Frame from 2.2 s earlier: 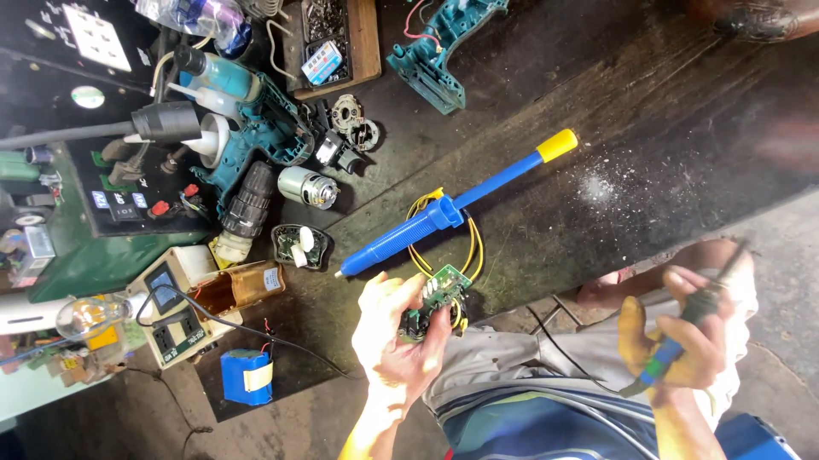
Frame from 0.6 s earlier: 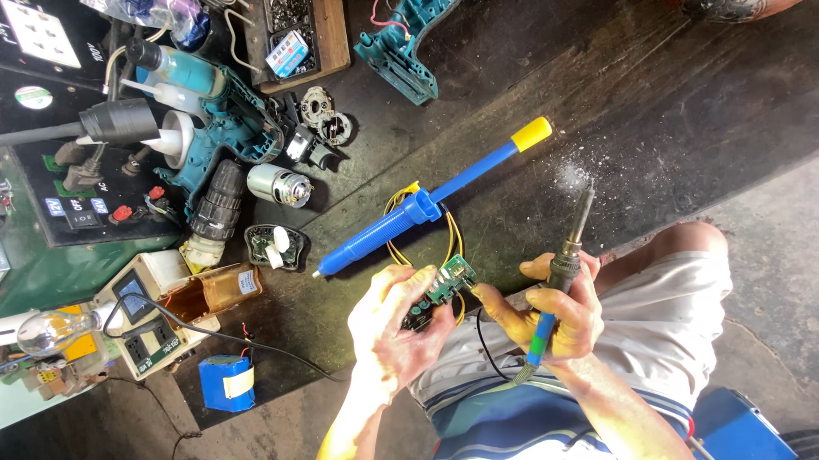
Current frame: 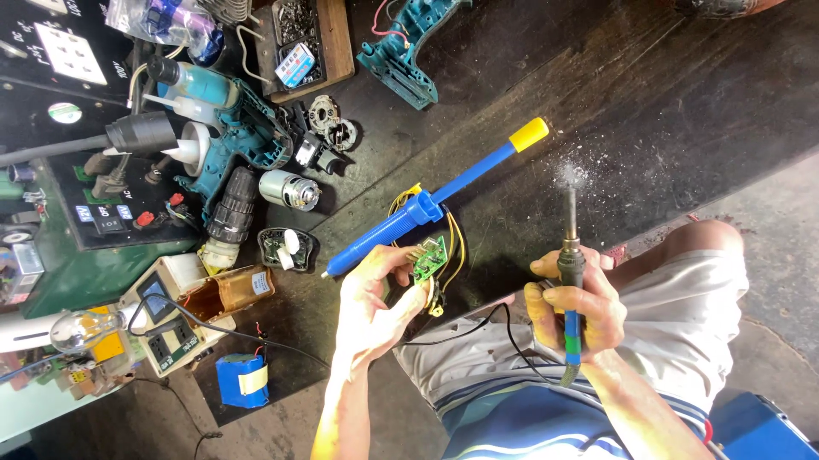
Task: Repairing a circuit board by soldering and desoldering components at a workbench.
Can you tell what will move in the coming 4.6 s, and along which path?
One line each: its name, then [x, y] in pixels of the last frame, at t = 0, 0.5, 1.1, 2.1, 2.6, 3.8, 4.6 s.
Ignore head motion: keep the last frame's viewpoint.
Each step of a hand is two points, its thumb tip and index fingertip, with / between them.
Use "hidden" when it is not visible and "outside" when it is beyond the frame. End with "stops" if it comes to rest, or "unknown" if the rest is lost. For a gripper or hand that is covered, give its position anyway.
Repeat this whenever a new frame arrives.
blue-handled soldering iron: [571, 268] [589, 277] [564, 278] [584, 292] [609, 298] [568, 321] [603, 287]
green circuit board assembly with yellow wires: [426, 263] [443, 278] [454, 298] [443, 267] [439, 265] [453, 274] [435, 283]
left hand: [425, 285]/[421, 258] [441, 298]/[429, 256] [437, 302]/[441, 279] [412, 267]/[434, 243] [430, 270]/[437, 241] [460, 282]/[461, 272] [444, 290]/[432, 263]
right hand: [529, 286]/[547, 295] [617, 330]/[588, 293] [531, 299]/[563, 296] [585, 324]/[593, 304] [662, 350]/[605, 318] [571, 340]/[575, 323] [588, 324]/[589, 309]

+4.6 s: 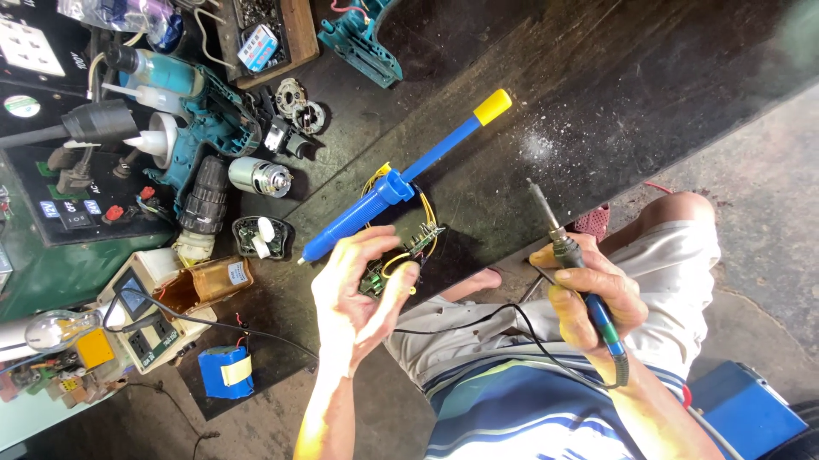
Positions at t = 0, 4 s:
blue-handled soldering iron: [569, 256] [613, 192]
left hand: [413, 266]/[400, 240] outside
right hand: [557, 293]/[557, 278] [636, 218]/[584, 206]

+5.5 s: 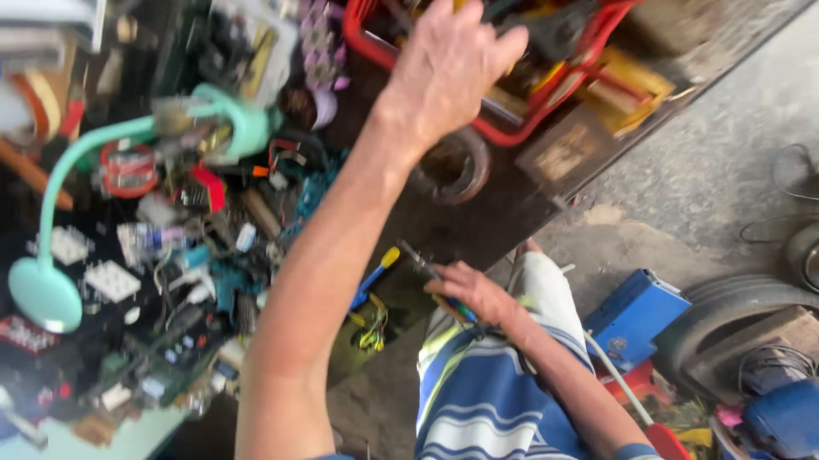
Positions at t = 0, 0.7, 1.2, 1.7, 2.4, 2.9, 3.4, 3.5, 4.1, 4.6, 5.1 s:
blue-handled soldering iron: [435, 277] [428, 318] [383, 394] [373, 374] [394, 330] [389, 321] [396, 322] [396, 323] [412, 333] [411, 343] [405, 337]
pliers with green and yellow handles: hidden [390, 380] [368, 425] [357, 399] [296, 361] [332, 352] [334, 347] [334, 347] [334, 347] [335, 383] [333, 367]
left hand: [467, 76]/[505, 49] [355, 391]/[365, 386] outside/[375, 405] [355, 447]/[364, 387] [300, 371]/[300, 368] [331, 361]/[329, 358] [332, 359]/[329, 356] [332, 360]/[329, 355] [335, 357]/[331, 350] [341, 391]/[338, 384] [336, 375]/[332, 370]
right hand: [437, 296]/[426, 286] [441, 358]/[442, 339] [360, 410]/[385, 416] [356, 389]/[370, 394] [374, 333]/[382, 346] [366, 332]/[377, 339] [374, 331]/[385, 340] [374, 331]/[385, 341] [385, 332]/[398, 347] [390, 347]/[402, 357] [385, 339]/[393, 351]

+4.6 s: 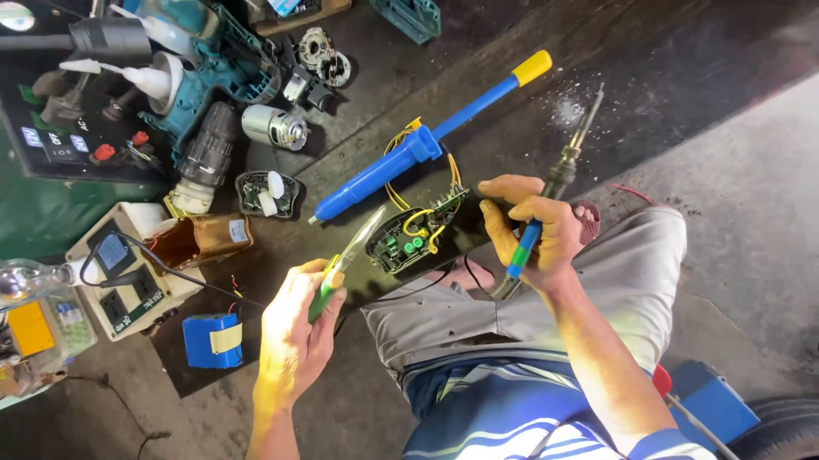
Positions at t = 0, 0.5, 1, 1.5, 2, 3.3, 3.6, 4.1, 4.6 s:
blue-handled soldering iron: [554, 189] [532, 188] [541, 193] [547, 195] [546, 197] [539, 198] [538, 205] [537, 210] [535, 204]
pliers with green and yellow handles: [334, 272] [349, 229] [314, 217] [380, 212] [381, 210] [388, 214] [394, 241] [391, 242] [388, 228]
left hand: [339, 292]/[339, 278] [349, 247]/[343, 238] [318, 233]/[319, 227] [367, 236]/[365, 221] [368, 233]/[367, 217] [390, 244]/[369, 233] [398, 261]/[373, 253] [394, 259]/[374, 250] [393, 254]/[368, 247]
right hand: [488, 208]/[523, 216] [473, 203]/[494, 217] [471, 201]/[495, 220] [482, 198]/[507, 223] [486, 198]/[511, 222] [487, 200]/[507, 220] [495, 213]/[502, 225] [487, 214]/[501, 231] [508, 214]/[503, 227]

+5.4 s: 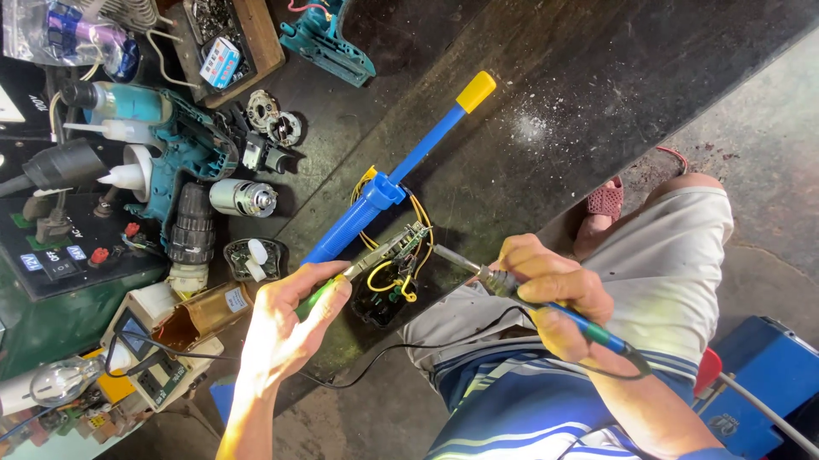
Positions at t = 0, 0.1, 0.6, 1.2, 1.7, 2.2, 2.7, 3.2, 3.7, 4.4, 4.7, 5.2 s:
blue-handled soldering iron: [507, 285] [506, 289] [490, 287] [483, 288] [486, 295] [486, 292] [485, 294] [481, 296] [490, 295] stops
pliers with green and yellow handles: [340, 280] [340, 281] [341, 286] [344, 289] [344, 290] [345, 290] stops
left hand: [344, 288]/[353, 272] [345, 289]/[354, 275] [349, 294]/[354, 275] [352, 299]/[350, 274] [353, 300]/[351, 277] [353, 300]/[352, 276] [356, 302]/[353, 277] [354, 301]/[355, 278] [355, 304]/[357, 281] [357, 304]/[360, 284] stops
right hand: [541, 314]/[530, 294] [518, 310]/[524, 297] [491, 299]/[508, 298] [486, 299]/[498, 299] [492, 300]/[491, 306] [488, 295]/[492, 305] [490, 296]/[491, 305] [485, 298]/[487, 308] [499, 298]/[498, 307] stops

